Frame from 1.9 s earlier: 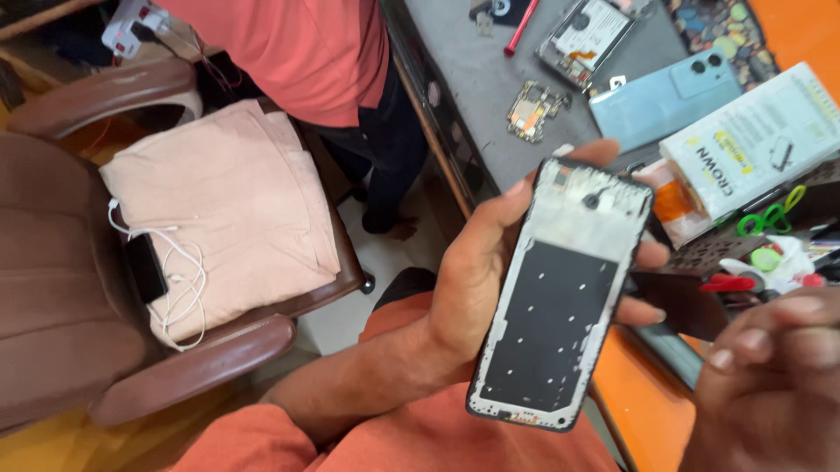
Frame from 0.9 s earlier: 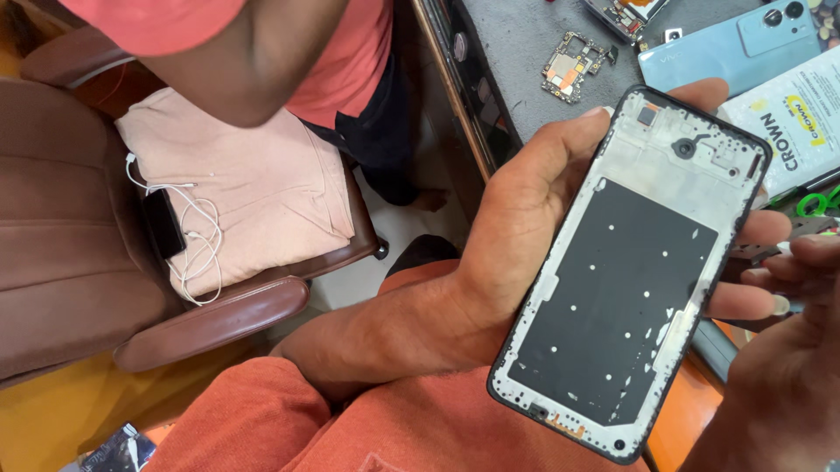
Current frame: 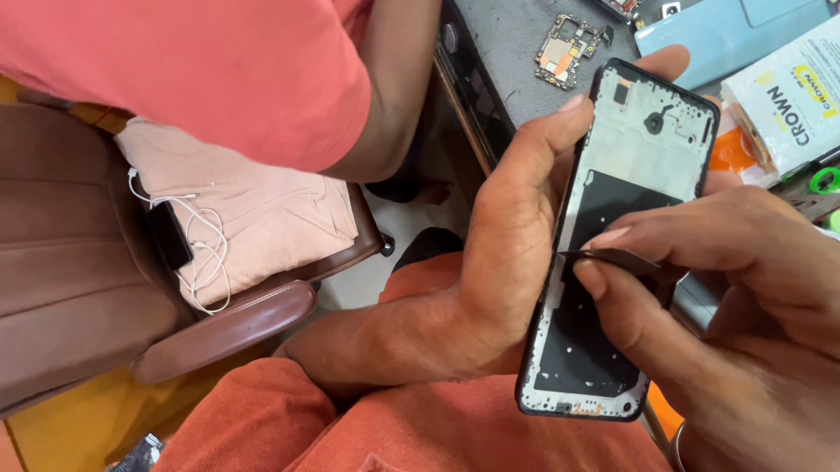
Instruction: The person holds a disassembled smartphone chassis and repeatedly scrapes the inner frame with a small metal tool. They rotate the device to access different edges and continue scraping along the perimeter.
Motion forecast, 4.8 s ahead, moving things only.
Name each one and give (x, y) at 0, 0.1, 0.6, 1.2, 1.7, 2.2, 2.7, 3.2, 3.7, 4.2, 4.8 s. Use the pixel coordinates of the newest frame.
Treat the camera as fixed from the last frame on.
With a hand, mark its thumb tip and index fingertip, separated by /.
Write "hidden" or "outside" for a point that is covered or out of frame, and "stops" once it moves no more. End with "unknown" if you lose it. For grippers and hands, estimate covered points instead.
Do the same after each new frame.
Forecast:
black and silver phone chassis: (619, 239) (615, 236) (610, 245) (605, 248) (596, 252) (587, 250) (590, 248) (589, 245) (589, 244) (588, 237) (587, 238)
small metal scraper blade: (612, 260) (605, 259) (604, 270) (594, 266) (587, 285) (573, 288) (578, 278) (570, 294) (569, 294) (578, 288) (579, 285)
left hand: (558, 146)/(651, 112) (557, 147)/(645, 114) (567, 132)/(654, 107) (568, 127)/(647, 115) (560, 139)/(638, 123) (548, 134)/(627, 124) (552, 125)/(632, 113) (548, 139)/(633, 120) (550, 143)/(634, 119) (549, 139)/(628, 120) (546, 137)/(626, 119)
right hand: (582, 280)/(618, 239) (580, 282)/(613, 251) (580, 279)/(613, 249) (581, 255)/(615, 242) (567, 274)/(600, 250) (558, 285)/(587, 263) (561, 279)/(593, 251) (556, 287)/(585, 269) (556, 284)/(586, 266) (558, 276)/(584, 259) (554, 277)/(584, 262)

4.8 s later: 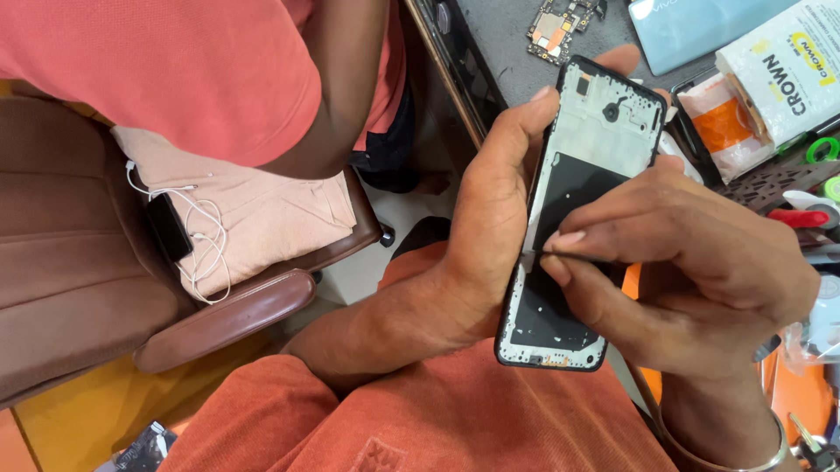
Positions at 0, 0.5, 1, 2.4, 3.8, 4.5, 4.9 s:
small metal scraper blade: (572, 257) (561, 267) (560, 262) (560, 270) (558, 269) (560, 272) (559, 261)
right hand: (548, 250)/(577, 233) (546, 255)/(570, 237) (543, 252)/(572, 236) (546, 261)/(568, 244) (541, 263)/(566, 245) (543, 268)/(567, 247) (545, 258)/(570, 239)

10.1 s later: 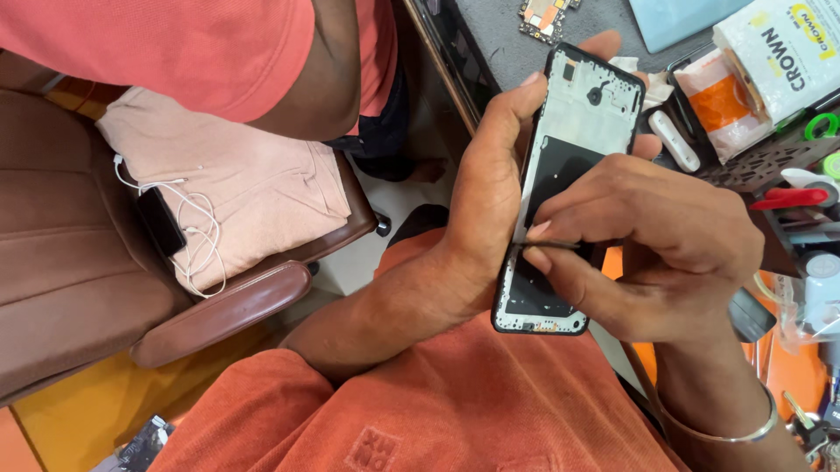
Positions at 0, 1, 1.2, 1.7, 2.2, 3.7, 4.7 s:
black and silver phone chassis: (568, 189) (568, 186) (575, 182) (574, 179) (565, 166) (512, 113) (594, 164)
small metal scraper blade: (550, 244) (548, 256) (556, 239) (587, 250) (588, 182) (697, 204) (575, 259)
left hand: (527, 91)/(598, 70) (532, 84)/(603, 60) (537, 82)/(606, 63) (532, 77)/(606, 59) (511, 61)/(588, 29) (416, 38)/(520, 19) (551, 52)/(638, 32)
right hand: (531, 239)/(554, 225) (524, 245)/(548, 234) (538, 225)/(559, 214) (567, 242)/(588, 230) (555, 226)/(549, 186) (697, 266)/(685, 262) (561, 261)/(587, 236)

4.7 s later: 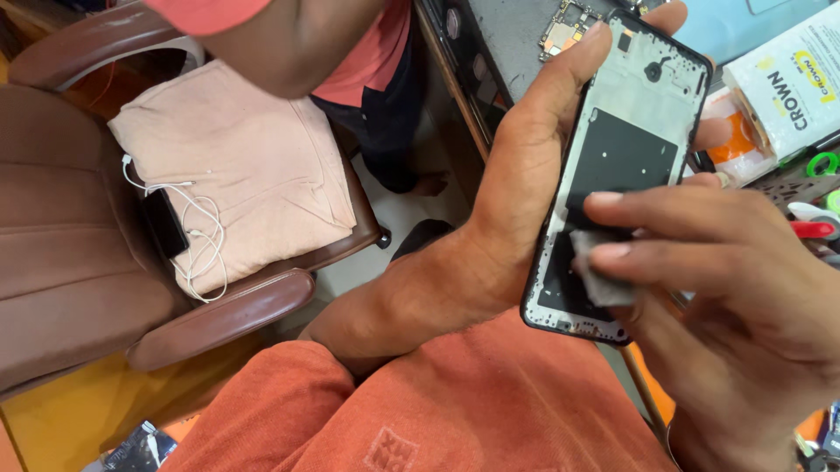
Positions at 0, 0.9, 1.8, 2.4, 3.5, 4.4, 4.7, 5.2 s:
small metal scraper blade: (602, 267) (601, 246) (601, 269) (591, 285) (602, 268) (596, 286) (606, 275) (595, 284)
left hand: (582, 66)/(667, 52) (579, 62)/(669, 62) (581, 74)/(659, 69) (585, 80)/(659, 65) (575, 76)/(656, 84) (582, 85)/(666, 78) (576, 85)/(668, 106) (578, 68)/(672, 83)
right hand: (587, 269)/(617, 245) (576, 250)/(601, 227) (571, 252)/(598, 232) (556, 269)/(587, 248) (566, 248)/(592, 236) (568, 261)/(588, 248) (573, 251)/(595, 241) (560, 264)/(580, 251)

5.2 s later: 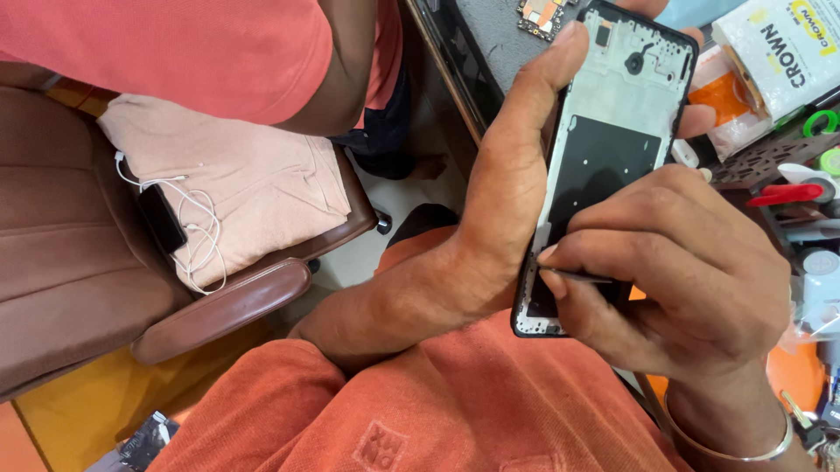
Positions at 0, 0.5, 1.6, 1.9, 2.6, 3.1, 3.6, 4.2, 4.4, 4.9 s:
black and silver phone chassis: (605, 170) (599, 156) (595, 153) (598, 159) (591, 151) (595, 150) (586, 124) (542, 27) (539, 28) (539, 72)
small metal scraper blade: (577, 275) (580, 246) (578, 248) (578, 265) (575, 244) (578, 250) (652, 224) (615, 201) (588, 212) (566, 243)
left hand: (552, 48)/(653, 58) (541, 55)/(642, 74) (539, 53)/(638, 65) (543, 50)/(645, 65) (530, 44)/(627, 66) (535, 50)/(635, 67) (509, 27)/(615, 46) outside (484, 22)/outside (505, 43)/outside
right hand: (542, 255)/(561, 242) (548, 234)/(567, 219) (549, 235)/(564, 221) (546, 251)/(564, 237) (547, 236)/(566, 224) (546, 241)/(565, 224) (603, 220)/(623, 219) (562, 198)/(590, 150) (561, 200)/(577, 175) (548, 222)/(577, 215)

